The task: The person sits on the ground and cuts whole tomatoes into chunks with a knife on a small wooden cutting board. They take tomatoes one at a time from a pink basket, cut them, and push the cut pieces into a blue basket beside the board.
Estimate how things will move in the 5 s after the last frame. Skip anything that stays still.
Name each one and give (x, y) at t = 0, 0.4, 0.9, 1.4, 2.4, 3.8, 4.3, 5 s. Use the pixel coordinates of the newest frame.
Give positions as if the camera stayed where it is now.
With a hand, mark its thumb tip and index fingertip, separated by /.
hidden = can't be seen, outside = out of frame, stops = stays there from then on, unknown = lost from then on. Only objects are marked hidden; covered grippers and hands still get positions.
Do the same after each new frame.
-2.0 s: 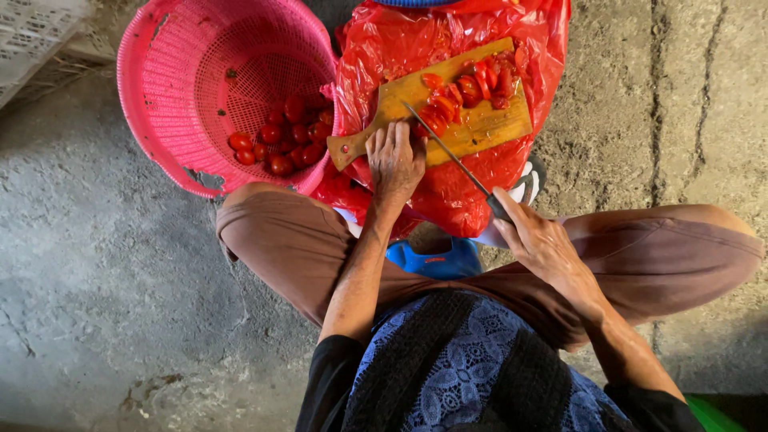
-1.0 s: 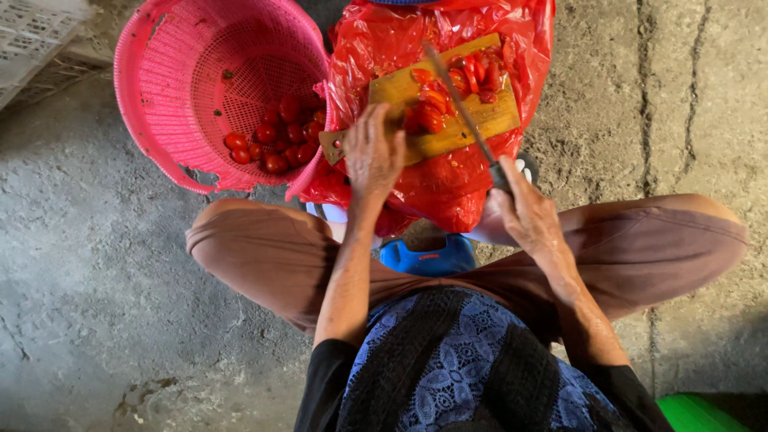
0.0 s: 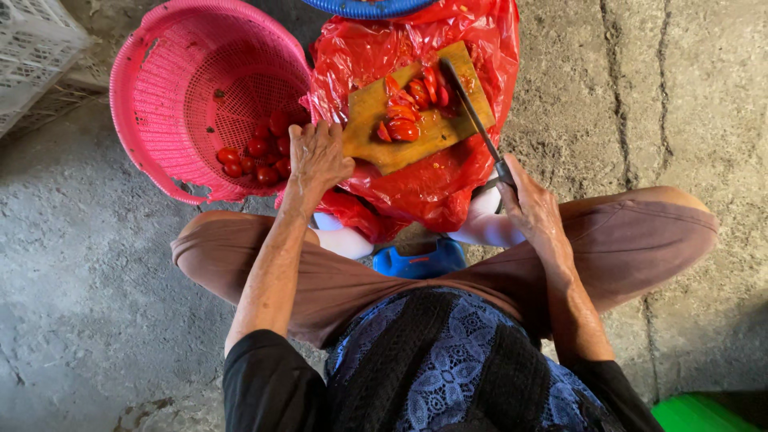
knife with dark handle: (481, 130) (510, 124) (494, 129) (492, 119) (509, 118) (504, 121) (470, 117) (453, 134)
wooden cutting board: (410, 110) (410, 118) (394, 66) outside (406, 117) stops
pile of cut tomato pieces: (416, 102) (417, 106) (393, 47) outside hidden hidden hidden hidden
left hand: (341, 156)/(335, 134) (341, 169)/(330, 155) (305, 145)/(288, 130) outside (324, 155)/(324, 126) (431, 27)/(430, 20) outside/(254, 1) (306, 139)/(285, 134)
right hand: (501, 186)/(510, 154) (516, 177)/(531, 149) (503, 179)/(516, 150) (502, 184)/(516, 156) (508, 174)/(526, 146) (504, 182)/(519, 154) (484, 182)/(496, 153) (474, 190)/(482, 159)

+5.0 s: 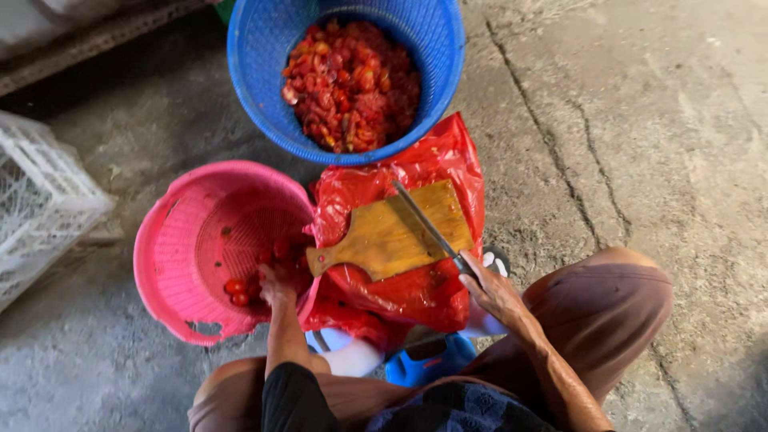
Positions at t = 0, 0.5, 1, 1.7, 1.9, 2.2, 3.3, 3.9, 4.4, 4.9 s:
knife with dark handle: (434, 233) (426, 231) (424, 224) (417, 226) (415, 227) (433, 219) (446, 226) (442, 227) (426, 223) (437, 223)
oval red tomato: hidden hidden hidden (239, 268) (302, 242) (308, 235) (334, 206) stops
handful of red and orange tomatoes: hidden hidden hidden (234, 241) (299, 214) (382, 175) (383, 181) stops
handful of three red tomatoes: hidden hidden hidden hidden hidden hidden hidden hidden (264, 235) (358, 185)
left hand: (302, 254)/(281, 252) (309, 261)/(290, 260) (312, 264)/(297, 262) (221, 232)/(231, 229) (300, 209)/(299, 200) (381, 182)/(371, 153) (312, 253)/(302, 253) (303, 249)/(304, 254) (235, 222)/(249, 211) (372, 197)/(353, 163)
right hand: (463, 280)/(464, 251) (454, 277)/(456, 248) (455, 272)/(454, 247) (446, 272)/(447, 243) (446, 272)/(446, 244) (459, 269)/(462, 243) (470, 274)/(473, 248) (466, 274)/(468, 249) (453, 271)/(456, 245) (460, 271)/(464, 243)

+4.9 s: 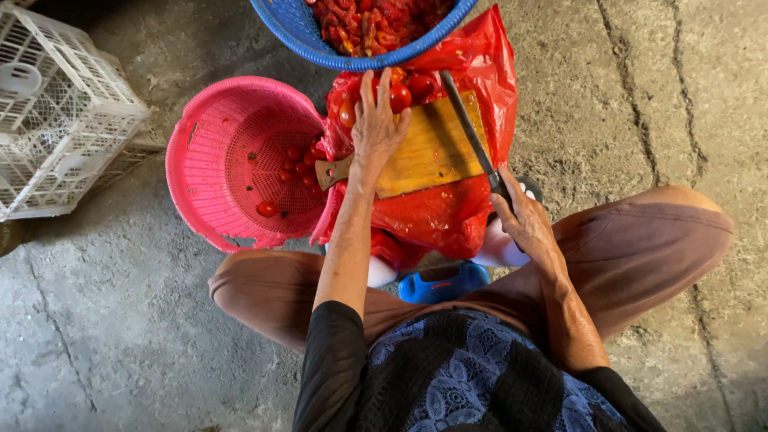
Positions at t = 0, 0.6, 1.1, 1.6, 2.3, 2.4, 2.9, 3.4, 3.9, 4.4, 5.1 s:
knife with dark handle: (475, 144) (460, 182) (474, 165) (475, 162) (483, 159) (481, 163) (466, 159) (447, 142) (442, 139) (450, 137) (451, 130)
wooden cutting board: (415, 146) (415, 146) (415, 146) (415, 146) (415, 146) (415, 146) (415, 146) (415, 146) (415, 146) (438, 145) (440, 141)
oval red tomato: (348, 113) (348, 113) (337, 125) (353, 110) (344, 129) (351, 129) (363, 133) (408, 144) (414, 136) stops
left hand: (406, 112)/(386, 71) (346, 154)/(344, 147) (355, 130)/(340, 110) (369, 118)/(348, 98) (369, 130)/(342, 118) (375, 134)/(350, 121) (379, 143)/(354, 125) (421, 159)/(407, 131) (369, 207)/(355, 212) (397, 194)/(381, 194) (350, 207)/(338, 196)
right hand: (494, 199)/(503, 169) (485, 235)/(492, 204) (493, 221)/(502, 192) (497, 218)/(503, 188) (504, 217)/(510, 186) (504, 217)/(511, 187) (486, 216)/(494, 185) (474, 203)/(475, 172) (466, 196)/(466, 168) (478, 195)/(482, 165) (477, 190)/(482, 162)

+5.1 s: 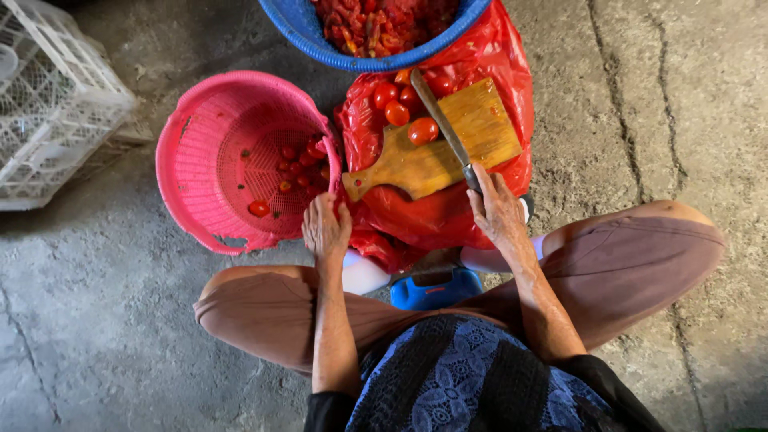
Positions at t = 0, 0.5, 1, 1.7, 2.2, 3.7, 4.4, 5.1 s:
knife with dark handle: (448, 132) (445, 131) (454, 136) (453, 133) (465, 143) (447, 142) (446, 144) (459, 131)
small blue plastic stool: (436, 290) (436, 290) (436, 290) (436, 290) (436, 290) (440, 295) (472, 292) (471, 286)
left hand: (343, 205)/(330, 194) (341, 191)/(334, 171) (358, 153)/(361, 136) (432, 150)/(428, 122) (439, 150)/(431, 123) (460, 286)/(442, 283) (494, 266)/(490, 270) (431, 149)/(419, 129)
right hand: (471, 192)/(477, 164) (465, 190)/(473, 160) (482, 190)/(487, 165) (482, 179)/(486, 150) (496, 193)/(498, 161) (478, 189)/(481, 159) (486, 193)/(485, 161) (497, 171)/(496, 141)

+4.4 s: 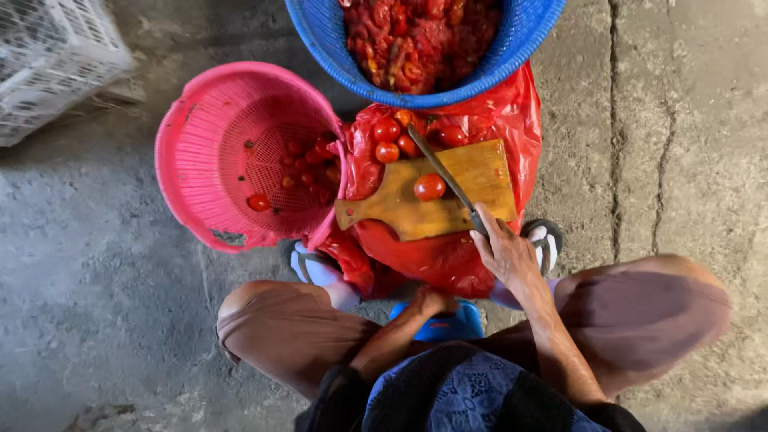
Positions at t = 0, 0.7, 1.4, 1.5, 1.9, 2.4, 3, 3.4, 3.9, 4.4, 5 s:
knife with dark handle: (446, 178) (463, 169) (468, 191) (464, 189) (461, 180) (437, 162) (452, 177) (489, 224) (477, 216) (484, 220) (463, 199)
oval red tomato: (430, 187) (433, 176) stops
left hand: (464, 300)/(460, 301) (431, 181)/(424, 159) (438, 187)/(428, 163) (438, 187)/(430, 162) (441, 182)/(431, 158) (438, 182)/(429, 159) (437, 184)/(429, 161) (440, 180)/(435, 161) (433, 187)/(428, 158) (439, 180)/(434, 161) (433, 185)/(427, 158)
right hand: (474, 236)/(480, 204) (490, 217)/(496, 188) (494, 241)/(498, 211) (494, 243)/(497, 213) (492, 231)/(495, 200) (471, 216)/(474, 184) (481, 232)/(486, 201) (512, 275)/(515, 242) (511, 277)/(511, 241) (513, 275)/(515, 242) (490, 255)/(495, 223)

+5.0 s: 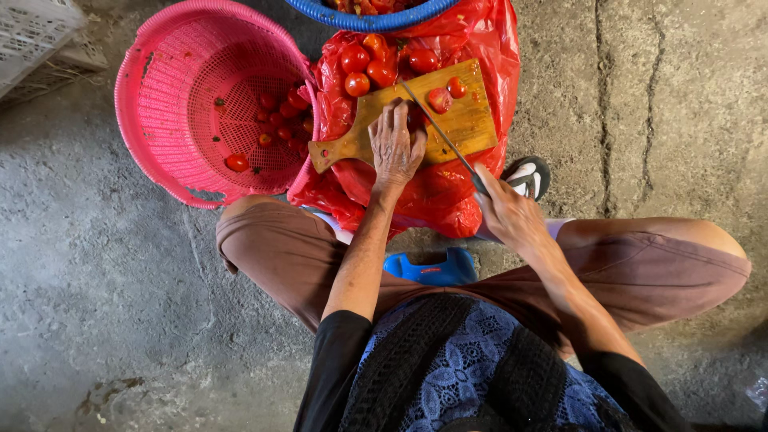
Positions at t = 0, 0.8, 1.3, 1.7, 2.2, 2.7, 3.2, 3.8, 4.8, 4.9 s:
knife with dark handle: (446, 140) (462, 157) (432, 132) (458, 158) (462, 150) (455, 165) (448, 158) (466, 156) (467, 164) (467, 162)
left hand: (416, 130)/(407, 102) (413, 131)/(407, 101) (416, 131)/(408, 110) (416, 126)/(410, 106) (415, 123)/(411, 104) (412, 131)/(404, 105) (416, 127)/(409, 110) (426, 122)/(422, 96) (417, 130)/(408, 104) (419, 131)/(410, 104)
right hand: (478, 196)/(481, 162) (496, 220)/(497, 184) (465, 190)/(467, 157) (488, 213)/(489, 180) (488, 209)/(492, 177) (486, 226)/(490, 191) (475, 212)/(477, 180) (487, 214)/(494, 183) (496, 222)/(499, 190) (496, 224)/(500, 192)

